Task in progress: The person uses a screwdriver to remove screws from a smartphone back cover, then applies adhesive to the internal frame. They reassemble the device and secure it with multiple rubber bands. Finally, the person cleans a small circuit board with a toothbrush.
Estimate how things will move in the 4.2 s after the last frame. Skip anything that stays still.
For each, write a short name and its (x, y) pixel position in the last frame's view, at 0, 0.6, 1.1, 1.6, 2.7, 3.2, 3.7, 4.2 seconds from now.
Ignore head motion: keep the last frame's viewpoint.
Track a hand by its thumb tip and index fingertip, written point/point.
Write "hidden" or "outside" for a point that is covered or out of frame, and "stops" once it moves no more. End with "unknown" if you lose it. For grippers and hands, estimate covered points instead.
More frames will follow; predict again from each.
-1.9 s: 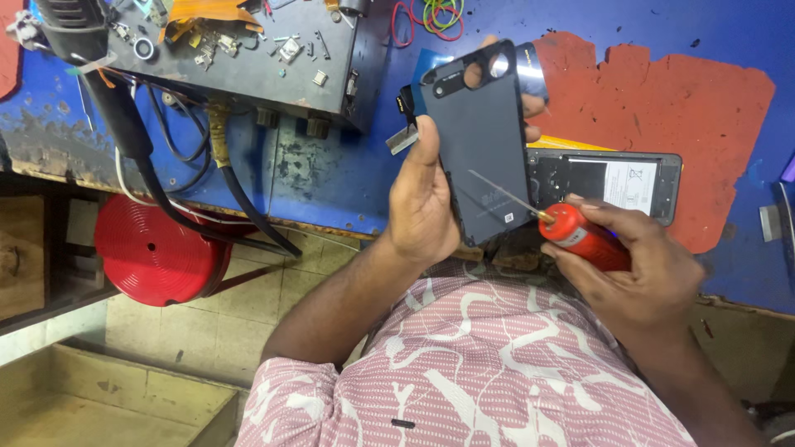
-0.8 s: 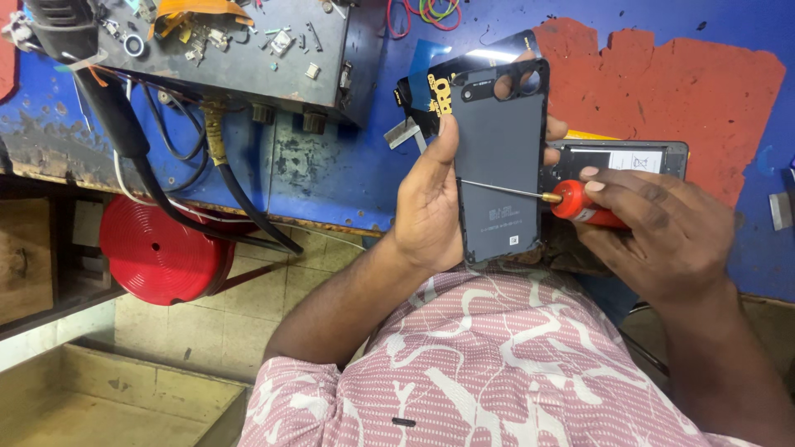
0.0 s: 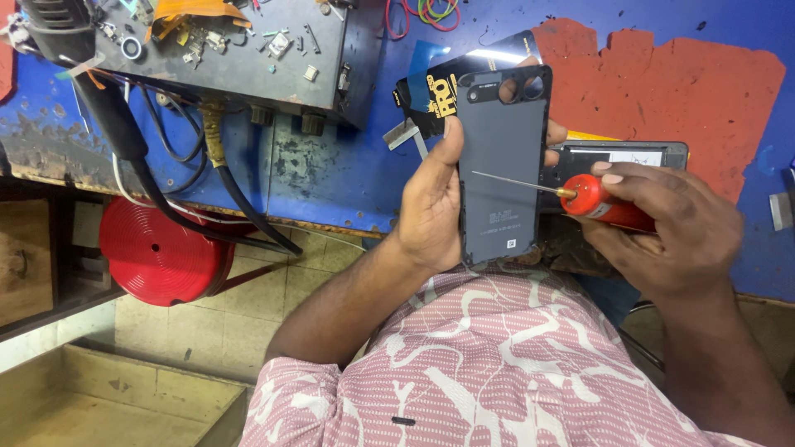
dark grey phone back cover: (502, 164) (504, 171) (502, 173) (506, 173) (470, 125) (463, 116) (470, 126) (482, 134)
red electric screwdriver tool: (601, 204) (587, 208) (583, 210) (588, 209) (645, 233) (661, 240) (672, 241) (663, 244)
left hand: (447, 119)/(527, 120) (452, 119)/(530, 122) (453, 123)/(532, 129) (457, 121)/(536, 129) (392, 82)/(499, 60) (381, 82)/(488, 58) (390, 83)/(499, 53) (407, 82)/(497, 55)
right hand: (570, 216)/(615, 181) (566, 226)/(599, 188) (562, 229)/(592, 188) (567, 228)/(598, 187) (603, 236)/(658, 206) (625, 241)/(671, 219) (635, 245)/(690, 222) (626, 261)/(683, 232)

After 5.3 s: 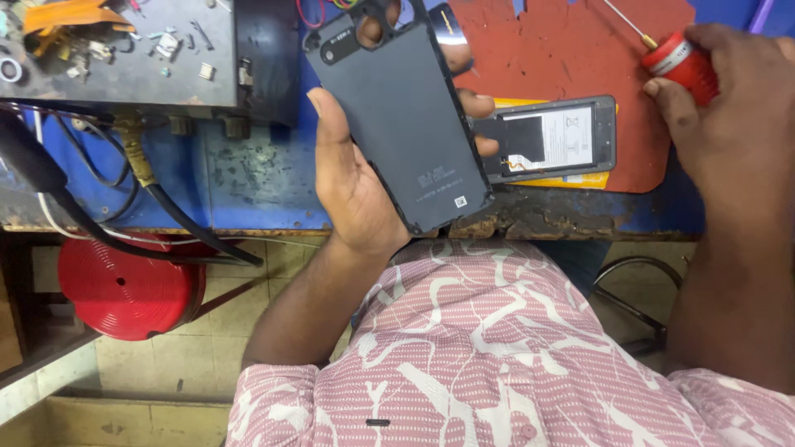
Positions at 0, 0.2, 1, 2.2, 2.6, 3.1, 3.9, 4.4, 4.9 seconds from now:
dark grey phone back cover: (399, 118) (413, 119) (414, 128) (497, 146) (512, 154) (508, 211) (764, 143) (739, 98) (557, 42)
red electric screwdriver tool: (686, 70) (706, 85) stops
smartphone body with exposed battery: (542, 140) (542, 140) (542, 140) (542, 140) (542, 140) (542, 140) (542, 140) (563, 135) (521, 145)
left hand: (308, 99)/(423, 53) (320, 106)/(432, 69) (327, 117)/(435, 79) (458, 177)/(441, 182) (358, 108)/(341, 77) (461, 159)/(462, 144) (487, 188)/(481, 106) (504, 199)/(531, 110) (564, 239)/(570, 151)
right hand: (667, 94)/(702, 51) (579, 145)/(577, 135) (518, 183)/(502, 168) (481, 200)/(505, 151) (506, 212)/(519, 148) (505, 216)/(517, 168) (787, 130)/(784, 113) (708, 126)/(749, 73) unknown

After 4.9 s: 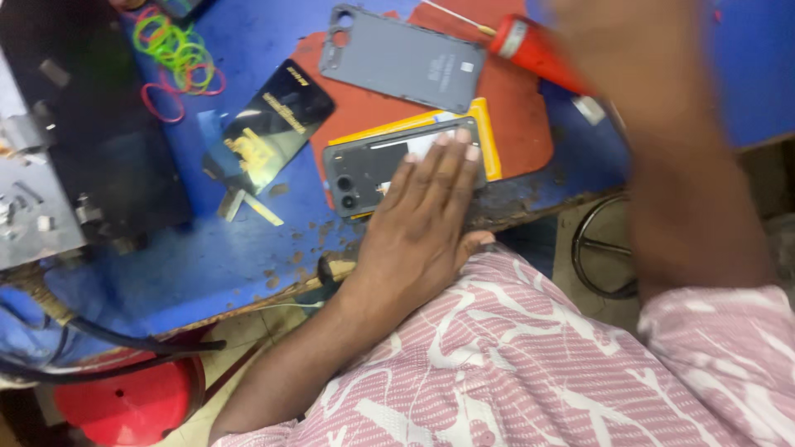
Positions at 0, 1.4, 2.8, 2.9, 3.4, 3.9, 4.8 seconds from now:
black and white glue tube: hidden (472, 249) (441, 208) (438, 208) (387, 146) (370, 149) (407, 121)
small black glue cap: hidden hidden (382, 236) (377, 231) (341, 235) (307, 239) (306, 234)
smartphone body with exposed battery: (402, 166) (421, 160) stops
left hand: (489, 235)/(464, 148) (453, 263)/(450, 223) (389, 246)/(369, 225) (379, 238)/(359, 227) (313, 238)/(316, 231) (296, 243)/(312, 233) (294, 241)/(311, 228)

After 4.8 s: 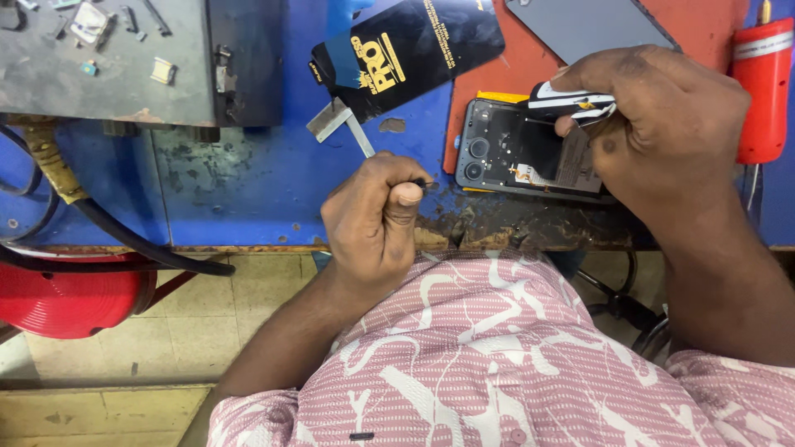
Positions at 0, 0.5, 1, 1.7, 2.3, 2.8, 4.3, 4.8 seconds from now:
black and white glue tube: (571, 103) (628, 114) (688, 127) (703, 163) (680, 206) (643, 205) (515, 185) (493, 171)
small black glue cap: (422, 184) (414, 177) (418, 171) (416, 168) (410, 167) (412, 169) (402, 179) (401, 181)
left hand: (418, 186)/(419, 179) (432, 175)/(419, 166) (438, 169)/(421, 159) (434, 167)/(418, 157) (426, 165)/(411, 155) (429, 167)/(413, 157) (415, 179)/(409, 162) (415, 182)/(411, 164)
right hand: (611, 101)/(573, 87) (660, 108)/(634, 98) (728, 128)/(696, 112) (742, 170)/(715, 149) (716, 216)/(692, 181) (683, 214)/(650, 180) (509, 172)/(507, 161) (498, 154)/(484, 143)

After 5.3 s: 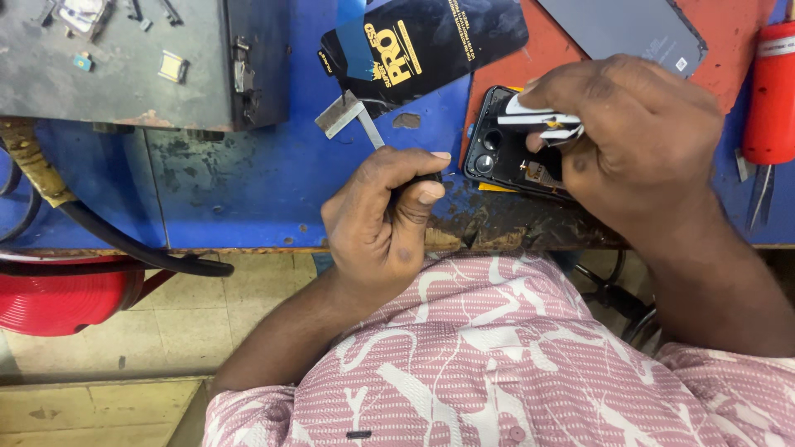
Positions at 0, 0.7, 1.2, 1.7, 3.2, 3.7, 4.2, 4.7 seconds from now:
dark grey phone back cover: (627, 25) (627, 25) (627, 25) (627, 25) (627, 25) (597, 17) (771, 21) (608, 98)
black and white glue tube: (539, 120) (597, 94) (643, 169) (598, 180) (632, 219) (351, 24) outside (348, 24)
small black glue cap: (425, 178) (431, 174) (456, 181) (519, 193) (526, 205) (479, 111) (437, 27) (427, 34)
left hand: (439, 181)/(435, 162) (440, 174)/(438, 159) (459, 187)/(456, 164) (521, 199)/(521, 184) (540, 227)/(525, 181) (402, 65)/(415, 4) (389, 67)/(406, 8) (529, 156)/(525, 132)
right hand: (565, 107)/(547, 101) (599, 105)/(606, 82) (647, 179)/(642, 151) (606, 187)/(585, 155) (596, 221)/(612, 170) (606, 66)/outside outside/(762, 34) (739, 140)/(619, 113)

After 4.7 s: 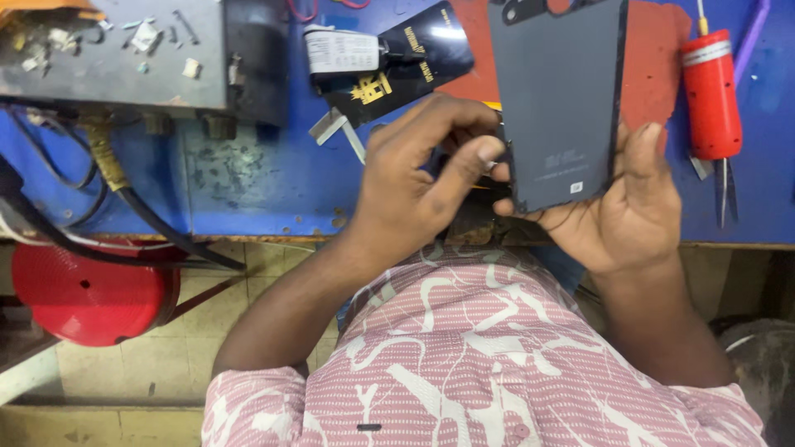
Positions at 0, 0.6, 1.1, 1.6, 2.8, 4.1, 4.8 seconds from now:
dark grey phone back cover: (559, 97) (529, 117) (546, 120) (499, 141) (507, 145) (513, 149) (537, 148)
left hand: (492, 143)/(487, 123) (433, 147)/(425, 144) (341, 110)/(344, 76) (411, 153)/(423, 127) (433, 187)/(435, 170) (481, 184)/(501, 120) (514, 194)/(543, 133)
right hand: (667, 123)/(569, 108) (624, 159)/(528, 136) (560, 198)/(550, 154) (546, 200)/(495, 182) (569, 208)/(502, 194) (531, 209)/(506, 192) (547, 214)/(551, 182)

